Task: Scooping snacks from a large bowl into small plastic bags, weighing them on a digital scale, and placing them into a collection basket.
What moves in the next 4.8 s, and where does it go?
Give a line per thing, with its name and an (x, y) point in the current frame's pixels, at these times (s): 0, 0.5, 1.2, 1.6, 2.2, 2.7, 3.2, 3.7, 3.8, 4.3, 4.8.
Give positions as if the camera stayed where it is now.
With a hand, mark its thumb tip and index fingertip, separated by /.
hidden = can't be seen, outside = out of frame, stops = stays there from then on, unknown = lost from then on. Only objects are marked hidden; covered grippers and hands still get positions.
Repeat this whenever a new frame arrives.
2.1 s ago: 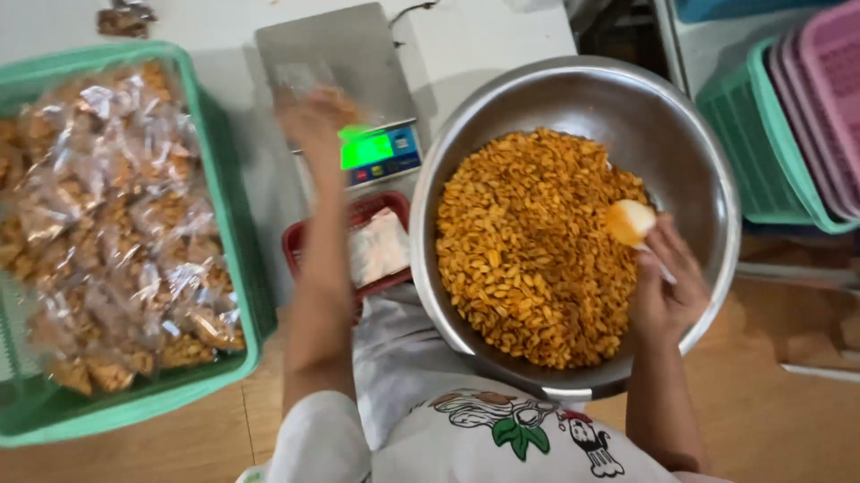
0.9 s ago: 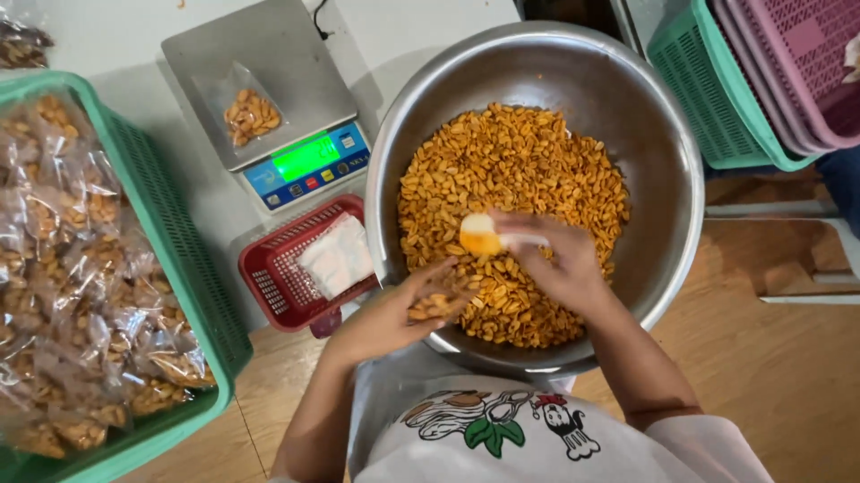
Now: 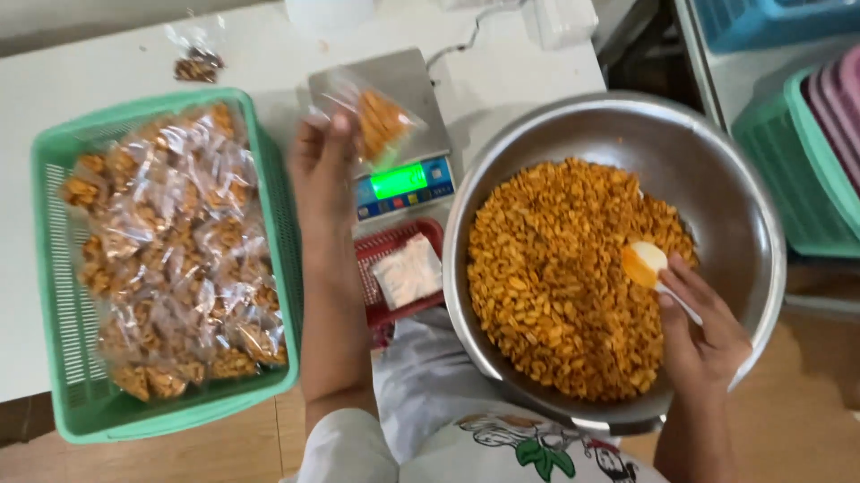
white plastic scoop: (648, 266) (608, 260) (544, 271) (571, 263) (617, 227) (528, 224) (565, 298) (555, 283) (525, 296) (556, 271) (651, 246)
small clear snack bag: (372, 119) (565, 315) (553, 326) (504, 247) (378, 123) stops
small clear snack bag: (420, 172) (366, 131) (366, 131) (366, 131) (205, 148) hidden hidden hidden hidden hidden hidden
small clear snack bag: hidden hidden hidden hidden hidden hidden (384, 253) (517, 310) (510, 326) (499, 324) (408, 148)
left hand: (343, 123)/(345, 114) (573, 306)/(588, 273) (549, 286)/(583, 302) (495, 238)/(497, 236) (207, 164)/(194, 151) (408, 272)/(396, 250) (397, 266)/(392, 251) (526, 320)/(530, 294) (519, 321)/(522, 286) (514, 346)/(514, 306) (392, 140)/(389, 117)
right hand: (662, 293)/(669, 274) (623, 277)/(619, 260) (571, 271)/(559, 259) (594, 271)/(588, 255) (628, 248)/(619, 237) (549, 236)/(534, 233) (588, 293)/(583, 283) (589, 296)/(576, 281) (561, 311)/(540, 306) (585, 284)/(568, 267) (660, 278)/(667, 265)

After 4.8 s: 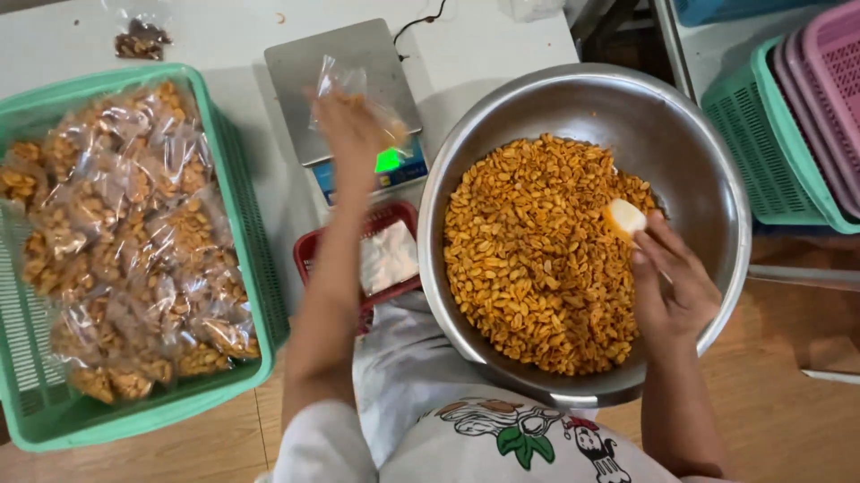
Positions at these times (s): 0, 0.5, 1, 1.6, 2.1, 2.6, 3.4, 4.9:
white plastic scoop: (626, 220) (614, 227) (544, 222) (520, 259) (562, 254) (572, 242) (647, 249) (528, 275)
small clear snack bag: (339, 86) (354, 114) (535, 282) (534, 315) (333, 97) (355, 119) (305, 89) hidden
small clear snack bag: (380, 127) (370, 122) (356, 115) (356, 115) (356, 115) (489, 259) (355, 115) (355, 115)
left hand: (362, 117)/(358, 93) (336, 106)/(334, 106) (544, 279)/(550, 261) (535, 277)/(554, 292) (308, 83)/(308, 76) (497, 288)/(506, 243) (305, 75)/(289, 74) (457, 273)/(461, 270)
right hand: (635, 252)/(642, 238) (627, 252)/(629, 240) (561, 232)/(551, 219) (547, 260)/(538, 249) (586, 263)/(582, 246) (595, 268)/(591, 254) (665, 270)/(670, 253) (554, 269)/(548, 259)

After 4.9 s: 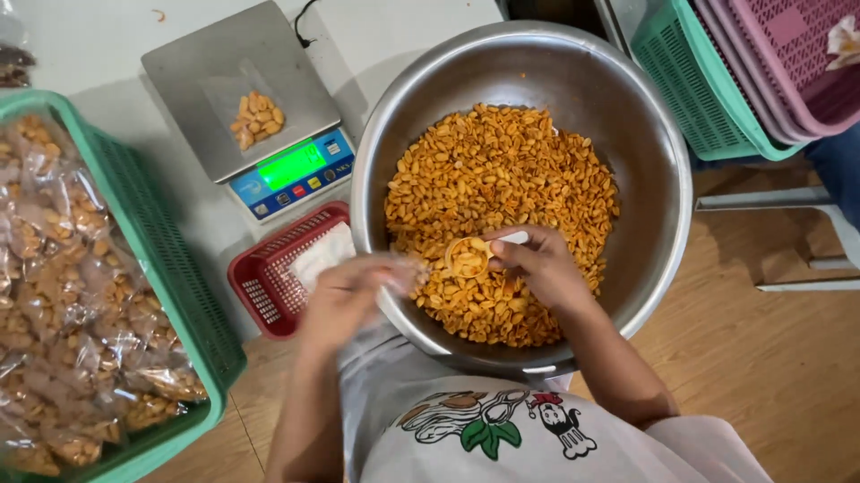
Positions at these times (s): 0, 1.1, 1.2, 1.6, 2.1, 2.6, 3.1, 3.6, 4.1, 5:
white plastic scoop: (472, 256) (460, 228) (468, 232) (553, 219) (556, 207) (405, 200) (479, 256) (483, 242) (457, 221) (543, 229)
small clear snack bag: (250, 113) (250, 113) (250, 113) (250, 113) outside hidden hidden hidden hidden hidden
small clear snack bag: (403, 275) (441, 260) (446, 275) (224, 105) (254, 126) stops
small clear snack bag: hidden hidden hidden hidden hidden hidden (288, 245) (441, 283) (404, 279) (222, 103)
left hand: (391, 272)/(397, 267) (471, 284)/(453, 247) (471, 265)/(461, 241) (237, 105)/(235, 91) outside (322, 251)/(309, 245) (294, 267)/(273, 246) (446, 284)/(450, 265) (435, 302)/(429, 260) (206, 92)/(207, 97)
right hand: (496, 246)/(490, 237) (492, 239)/(477, 224) (495, 232)/(487, 218) (582, 229)/(583, 214) (579, 216)/(581, 193) (433, 209)/(415, 209) (496, 244)/(489, 238) (509, 243)/(502, 224) (475, 226)/(460, 217) (572, 241)/(574, 227)

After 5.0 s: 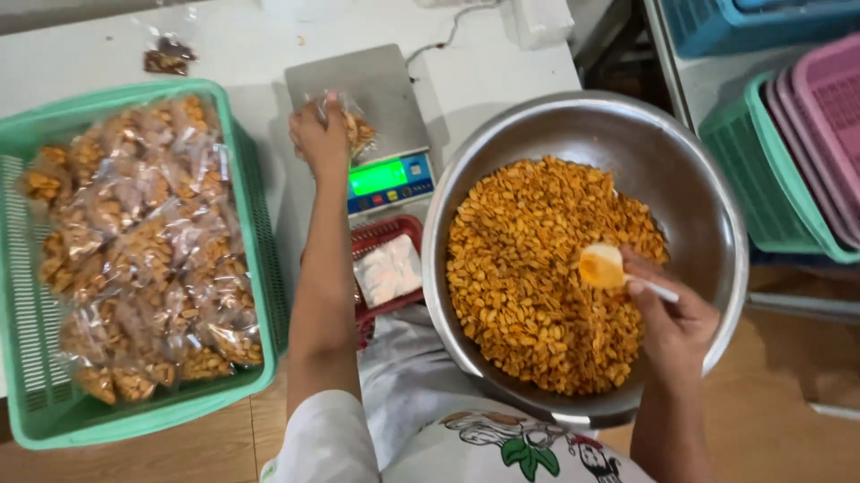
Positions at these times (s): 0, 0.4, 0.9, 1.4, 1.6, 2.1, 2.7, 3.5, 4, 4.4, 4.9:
white plastic scoop: (605, 267) (612, 257) (468, 225) (527, 284) (522, 285) (497, 283) (525, 261) (595, 255) (574, 244) (519, 260) (546, 265)
small clear snack bag: (357, 134) (27, 203) hidden hidden hidden hidden hidden hidden hidden hidden hidden
small clear snack bag: (336, 110) (351, 126) (351, 126) (351, 126) (351, 126) (351, 126) (351, 126) (300, 76) (504, 287) (528, 320) (456, 221)
small clear snack bag: hidden hidden hidden (368, 238) (399, 241) (488, 313) (493, 291) (352, 131) stops
left hand: (323, 99)/(320, 104) (84, 192)/(57, 177) (355, 245)/(351, 232) (358, 256)/(345, 247) (404, 263)/(397, 250) (500, 308)/(495, 273) (515, 327)/(506, 279) (295, 79)/(274, 65) (511, 274)/(524, 247) (523, 281)/(542, 283) (442, 200)/(437, 202)
right hand: (631, 284)/(636, 270) (634, 268)/(637, 251) (497, 243)/(478, 233) (545, 277)/(539, 272) (546, 278)/(541, 270) (537, 297)/(520, 295) (553, 277)/(541, 258) (608, 282)/(607, 261) (586, 259)/(586, 247) (540, 263)/(534, 253) (568, 264)/(562, 252)

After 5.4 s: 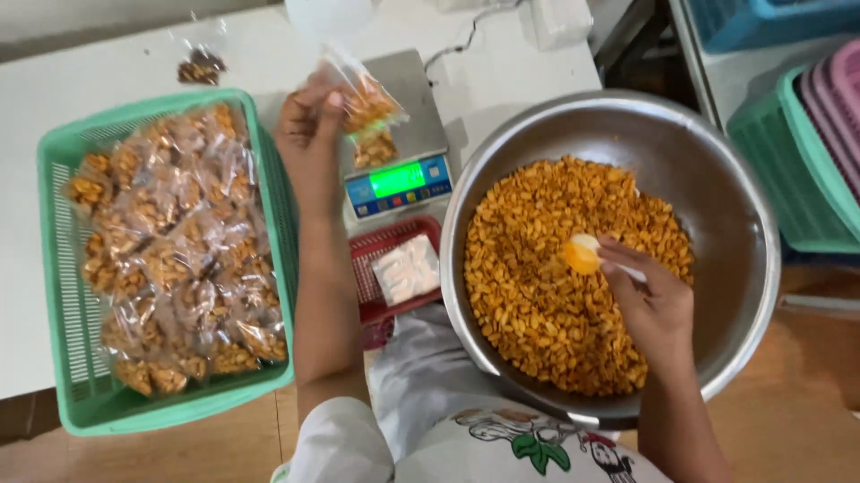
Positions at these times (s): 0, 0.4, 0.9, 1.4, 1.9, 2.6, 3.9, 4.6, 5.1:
white plastic scoop: (585, 255) (576, 236) (543, 256) (600, 260) (544, 228) (557, 291) (681, 256) (616, 232) (506, 241)
small clear snack bag: (374, 146) (374, 146) (374, 146) (269, 113) hidden hidden hidden hidden hidden
small clear snack bag: (360, 99) (524, 281) (531, 314) (378, 141) (378, 141) (378, 141) (378, 141) (122, 286) hidden
small clear snack bag: hidden hidden hidden hidden hidden (394, 244) (362, 125) (372, 137) (372, 137)
left hand: (340, 100)/(329, 97) (531, 264)/(546, 244) (514, 260)/(535, 277) (233, 110)/(211, 106) (185, 232)/(144, 230) (389, 268)/(377, 252) (370, 126)/(371, 124) (149, 276)/(124, 284) (409, 268)/(394, 249)
right hand: (610, 262)/(602, 251) (592, 248)/(591, 234) (564, 257)/(558, 245) (623, 265)/(624, 243) (572, 259)/(560, 248) (573, 287)/(566, 279) (688, 290)/(699, 277) (630, 254)/(630, 244) (526, 256)/(510, 248)

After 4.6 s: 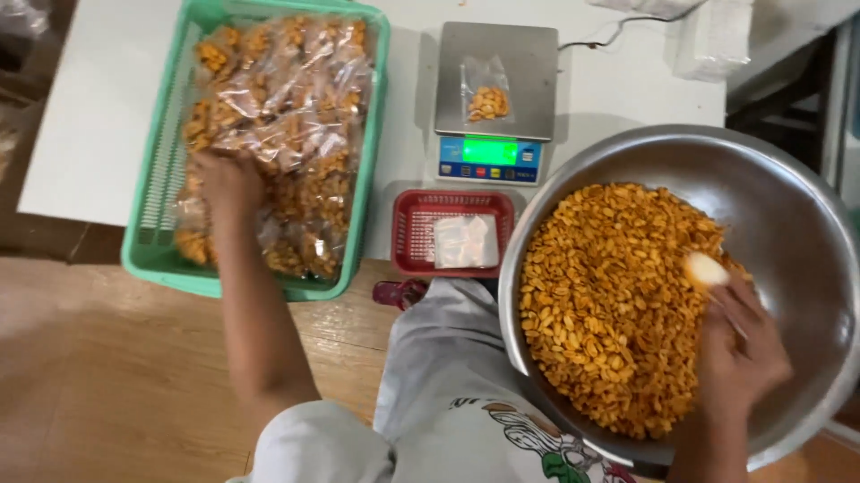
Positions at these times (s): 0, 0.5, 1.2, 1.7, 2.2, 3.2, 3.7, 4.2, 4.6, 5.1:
white plastic scoop: (705, 271) (576, 244) (611, 298) (619, 249) (614, 266) (590, 266) (646, 253) (607, 255) (606, 275) (679, 274)
small clear snack bag: (486, 94) (486, 94) (486, 94) (486, 94) (486, 94) (504, 198) (572, 303) (488, 94) stops
small clear snack bag: hidden hidden (556, 311) (565, 276) (565, 293) (496, 97) (496, 97) (466, 26) (533, 219) (561, 268)
left hand: (236, 152)/(212, 152) (466, 236)/(459, 213) (551, 297)/(565, 289) (577, 298)/(584, 272) (591, 319)/(589, 291) (483, 173)/(501, 173) (580, 275)/(590, 271) (443, 25)/outside (530, 226)/(536, 215) (564, 245)/(569, 244)
right hand: (711, 298)/(717, 289) (591, 265)/(578, 251) (639, 304)/(637, 291) (618, 307)/(615, 271) (635, 305)/(630, 287) (605, 270)/(595, 257) (659, 292)/(660, 273) (617, 281)/(608, 265) (632, 289)/(620, 272) (684, 309)/(688, 300)

